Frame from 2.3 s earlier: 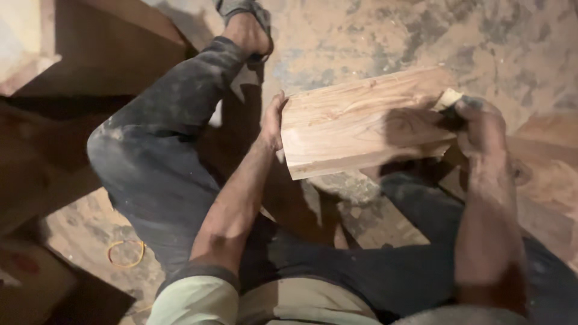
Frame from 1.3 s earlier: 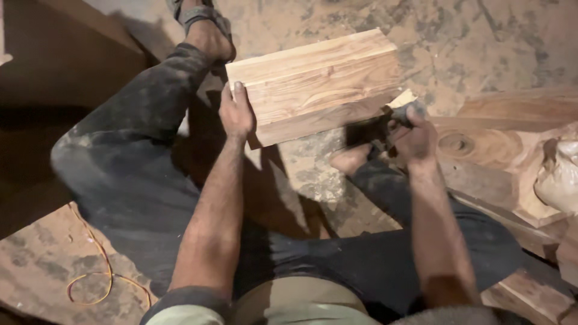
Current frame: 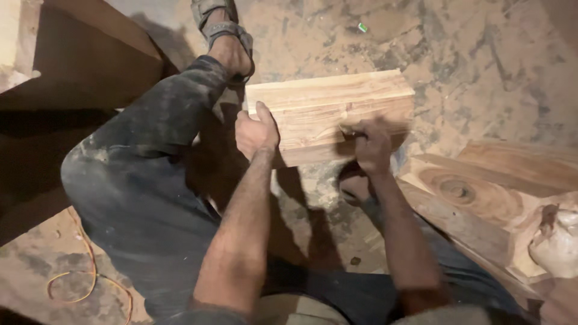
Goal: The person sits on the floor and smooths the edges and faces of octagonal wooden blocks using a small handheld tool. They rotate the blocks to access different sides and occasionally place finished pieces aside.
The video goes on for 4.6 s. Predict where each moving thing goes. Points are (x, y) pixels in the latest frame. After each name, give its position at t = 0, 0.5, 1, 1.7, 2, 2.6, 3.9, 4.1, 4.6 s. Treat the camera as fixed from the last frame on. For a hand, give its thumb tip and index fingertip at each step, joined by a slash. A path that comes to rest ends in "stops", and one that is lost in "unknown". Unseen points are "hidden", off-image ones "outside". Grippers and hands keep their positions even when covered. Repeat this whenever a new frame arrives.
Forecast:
octagonal wooden block: (329, 117) (332, 115) (332, 113) (333, 113) (333, 114) (325, 118) (338, 142) stops
small putty scraper blade: (350, 131) (352, 116) (371, 109) (356, 117) (371, 113) (317, 164) (328, 189) (326, 189) (331, 181)
left hand: (260, 102)/(250, 115) (264, 100)/(254, 113) (269, 100)/(257, 111) (268, 100)/(259, 113) (267, 96)/(256, 108) (259, 98)/(250, 112) (268, 140)/(266, 147) (268, 134)/(265, 146) (260, 124)/(263, 135)
right hand: (360, 131)/(357, 125) (353, 127)/(348, 111) (369, 108)/(369, 102) (358, 119)/(355, 117) (367, 111)/(365, 112) (329, 171)/(320, 161) (331, 191)/(331, 185) (328, 192)/(327, 185) (334, 185)/(334, 177)

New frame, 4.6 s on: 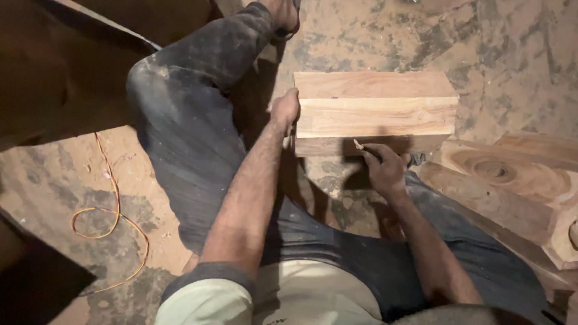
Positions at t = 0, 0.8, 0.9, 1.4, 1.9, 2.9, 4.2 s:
octagonal wooden block: (374, 113) (359, 117) (356, 116) (360, 116) (363, 116) (367, 115) (365, 110)
small putty scraper blade: (362, 148) (482, 140) (455, 138) (441, 139) (446, 121) (460, 97) (465, 146)
left hand: (297, 84)/(295, 99) (300, 78)/(304, 89) (299, 78)/(303, 87) (297, 78)/(296, 90) (302, 77)/(293, 92) (303, 66)/(322, 74) (305, 79)/(299, 65)
right hand: (365, 152)/(365, 145) (485, 133)/(477, 131) (456, 133)/(454, 133) (421, 139)/(425, 140) (440, 107)/(442, 108) (479, 78)/(470, 67) (479, 146)/(468, 131)

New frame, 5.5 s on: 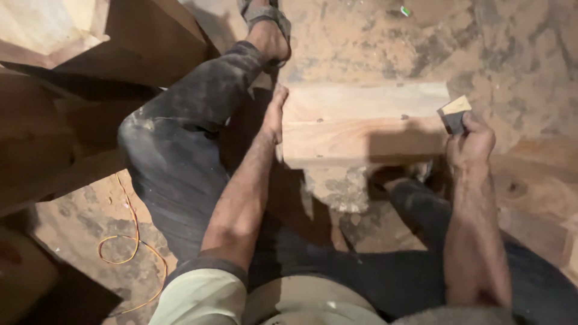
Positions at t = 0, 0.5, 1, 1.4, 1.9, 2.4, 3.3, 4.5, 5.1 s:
octagonal wooden block: (365, 124) (362, 105) (361, 105) (363, 112) (362, 125) (363, 130) (362, 133) (356, 114) (353, 112)
small putty scraper blade: (455, 115) (451, 130) (471, 132) (474, 125) (467, 130) (462, 131) (449, 119) (458, 133) (450, 124)
left hand: (287, 78)/(296, 72) (266, 69)/(291, 57) (303, 76)/(288, 54) (306, 104)/(280, 77) (308, 143)/(290, 121) (307, 160)/(277, 128) (274, 87)/(294, 94) (258, 86)/(290, 81) (266, 86)/(289, 89)
right hand: (469, 102)/(461, 91) (458, 124)/(449, 113) (488, 118)/(473, 105) (492, 114)/(483, 103) (479, 131)/(473, 119) (472, 126)/(469, 118) (456, 119)/(451, 117) (473, 128)/(458, 114) (453, 118)/(454, 113)

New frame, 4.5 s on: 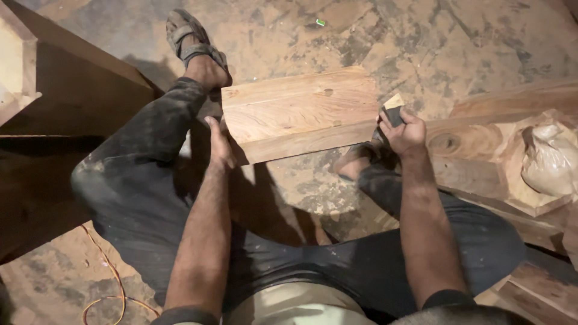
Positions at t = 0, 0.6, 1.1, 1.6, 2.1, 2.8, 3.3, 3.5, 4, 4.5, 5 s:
octagonal wooden block: (301, 115) (298, 112) (298, 112) (297, 110) (295, 113) (300, 110) (292, 107) (295, 116) (298, 114) (301, 98) outside
small putty scraper blade: (394, 109) (380, 101) (380, 100) (362, 110) (395, 118) (295, 130) (316, 122) (324, 119) (365, 95) (370, 59) hidden
left hand: (204, 111)/(235, 102) (213, 110)/(237, 110) (214, 112)/(237, 115) (197, 122)/(231, 109) (203, 108)/(239, 101) (225, 112)/(235, 115) (223, 110)/(233, 104) (222, 102)/(230, 101) (216, 101)/(241, 108) (227, 97)/(260, 101) (85, 59)/outside
right hand: (403, 101)/(388, 93) (380, 96)/(380, 91) (378, 99)/(376, 97) (359, 109)/(360, 103) (396, 111)/(393, 107) (299, 138)/(294, 131) (286, 140)/(280, 136) (322, 112)/(331, 102) (354, 79)/(354, 84) (362, 39)/(363, 43) unknown

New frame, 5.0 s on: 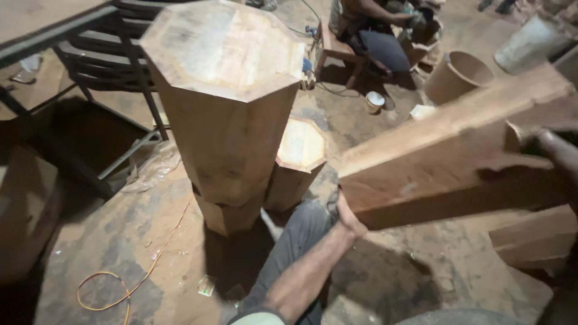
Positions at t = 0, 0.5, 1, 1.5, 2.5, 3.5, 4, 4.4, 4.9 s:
octagonal wooden block: (456, 149) (397, 76) (394, 84) (375, 97) (341, 103) (325, 111) stops
small putty scraper blade: (522, 138) (385, 101) (373, 117) (369, 116) (325, 100) (342, 113) (463, 290) outside outside
left hand: (337, 183)/(367, 175) (305, 156)/(324, 143) (292, 158)/(316, 147) (275, 153)/(304, 138) (279, 157)/(307, 147) (318, 147)/(322, 143) (393, 205)/(394, 218) (434, 262)/(430, 270) outside
right hand: (522, 153)/(521, 154) (397, 102)/(399, 91) (385, 121)/(387, 108) (383, 121)/(382, 110) (333, 104)/(336, 97) (353, 123)/(350, 117) (470, 298)/(463, 290) outside outside

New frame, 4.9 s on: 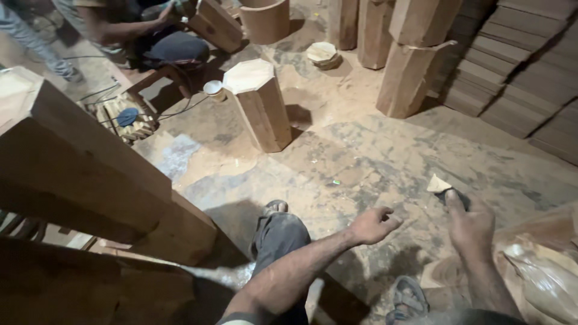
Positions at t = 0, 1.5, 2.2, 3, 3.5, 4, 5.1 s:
small putty scraper blade: (443, 189) hidden (363, 216) (379, 198) (392, 212) (398, 254) (383, 260)
octagonal wooden block: (257, 104) (266, 112) (278, 153) (315, 188) (339, 230) (348, 228) (356, 226)
left hand: (399, 222)/(389, 211) (277, 90)/(272, 83) (247, 140)/(233, 134) (337, 179)/(335, 153) (347, 271)/(366, 246) (320, 229)/(304, 202) (325, 206)/(316, 207)
right hand: (451, 195)/(450, 203) (395, 239)/(393, 231) (370, 220)/(369, 216) (384, 201)/(385, 198) (397, 209)/(390, 207) (403, 258)/(400, 251) (404, 275)/(381, 260)

